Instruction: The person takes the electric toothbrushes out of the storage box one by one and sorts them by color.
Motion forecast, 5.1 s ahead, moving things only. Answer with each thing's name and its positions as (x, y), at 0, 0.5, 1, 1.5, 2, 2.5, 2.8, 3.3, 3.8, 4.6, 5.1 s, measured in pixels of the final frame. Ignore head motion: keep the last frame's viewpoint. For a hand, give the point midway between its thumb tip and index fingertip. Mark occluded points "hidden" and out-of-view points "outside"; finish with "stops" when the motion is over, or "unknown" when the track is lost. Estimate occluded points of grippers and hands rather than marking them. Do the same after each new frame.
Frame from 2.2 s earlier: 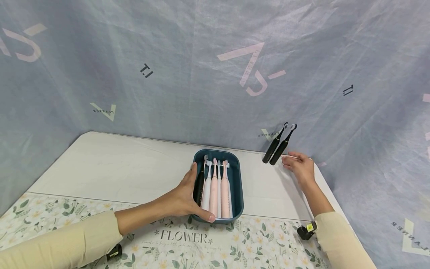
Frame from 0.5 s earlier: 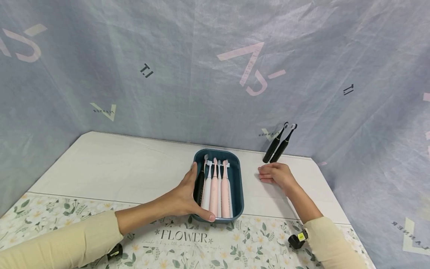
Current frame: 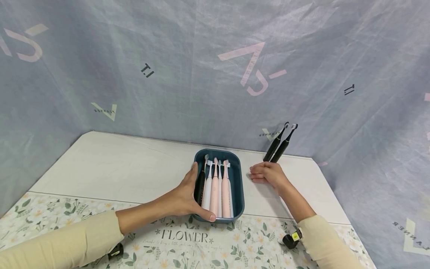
right hand: (252, 168) (247, 166) (245, 161) (241, 158) (234, 157) (226, 158) (221, 160) (215, 164) (208, 171) (201, 183) (204, 181)

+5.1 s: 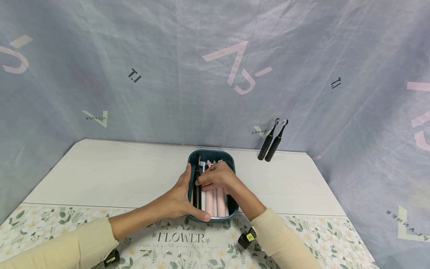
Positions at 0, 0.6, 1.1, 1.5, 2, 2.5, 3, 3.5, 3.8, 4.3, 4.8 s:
black electric toothbrush: (198, 182) (199, 178) (203, 174) (205, 168) (213, 164) (224, 162) (233, 160) (240, 156) (245, 155) (254, 153) (263, 152)
right hand: (197, 182) (202, 172) (206, 169) (208, 165) (217, 163) (227, 161) (235, 159) (242, 156) (246, 155) (257, 153) (264, 152)

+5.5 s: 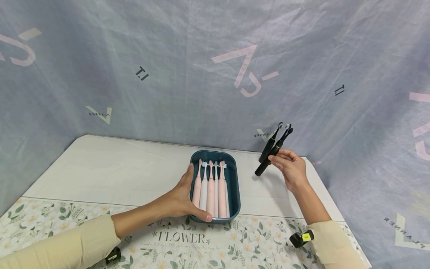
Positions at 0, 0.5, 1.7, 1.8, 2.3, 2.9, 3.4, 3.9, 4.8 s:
right hand: (273, 154) (274, 153) (274, 151) (274, 151) (274, 153) (275, 157) (270, 163) (261, 167) (246, 168)

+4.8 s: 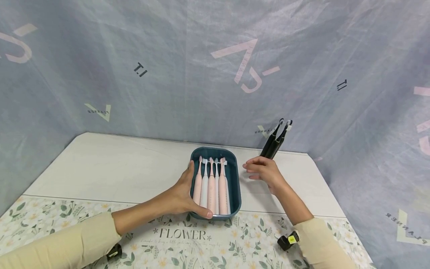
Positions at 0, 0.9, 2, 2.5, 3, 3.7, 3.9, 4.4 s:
right hand: (246, 165) (229, 171) (220, 181) (219, 183) (220, 183) (220, 182) (221, 182) (223, 180)

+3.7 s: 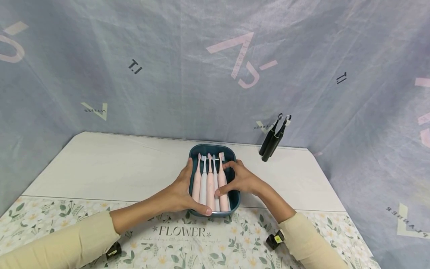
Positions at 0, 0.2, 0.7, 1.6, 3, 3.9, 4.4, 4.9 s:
pink electric toothbrush: (222, 182) (223, 182) (224, 179) (231, 168) (235, 160) (242, 154) (245, 151) (254, 149)
right hand: (219, 179) (220, 179) (222, 177) (228, 166) (232, 160) (239, 155) (243, 151) (251, 149)

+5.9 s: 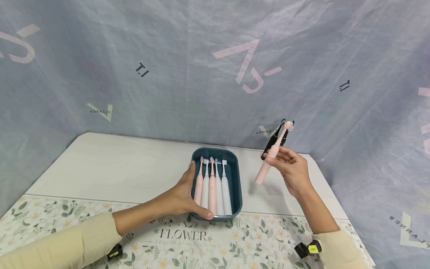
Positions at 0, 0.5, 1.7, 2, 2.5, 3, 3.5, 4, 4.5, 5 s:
pink electric toothbrush: (273, 152) (278, 152) (292, 150) (295, 149) (298, 148) (297, 147) stops
right hand: (271, 154) (275, 154) (290, 152) (291, 150) (295, 149) stops

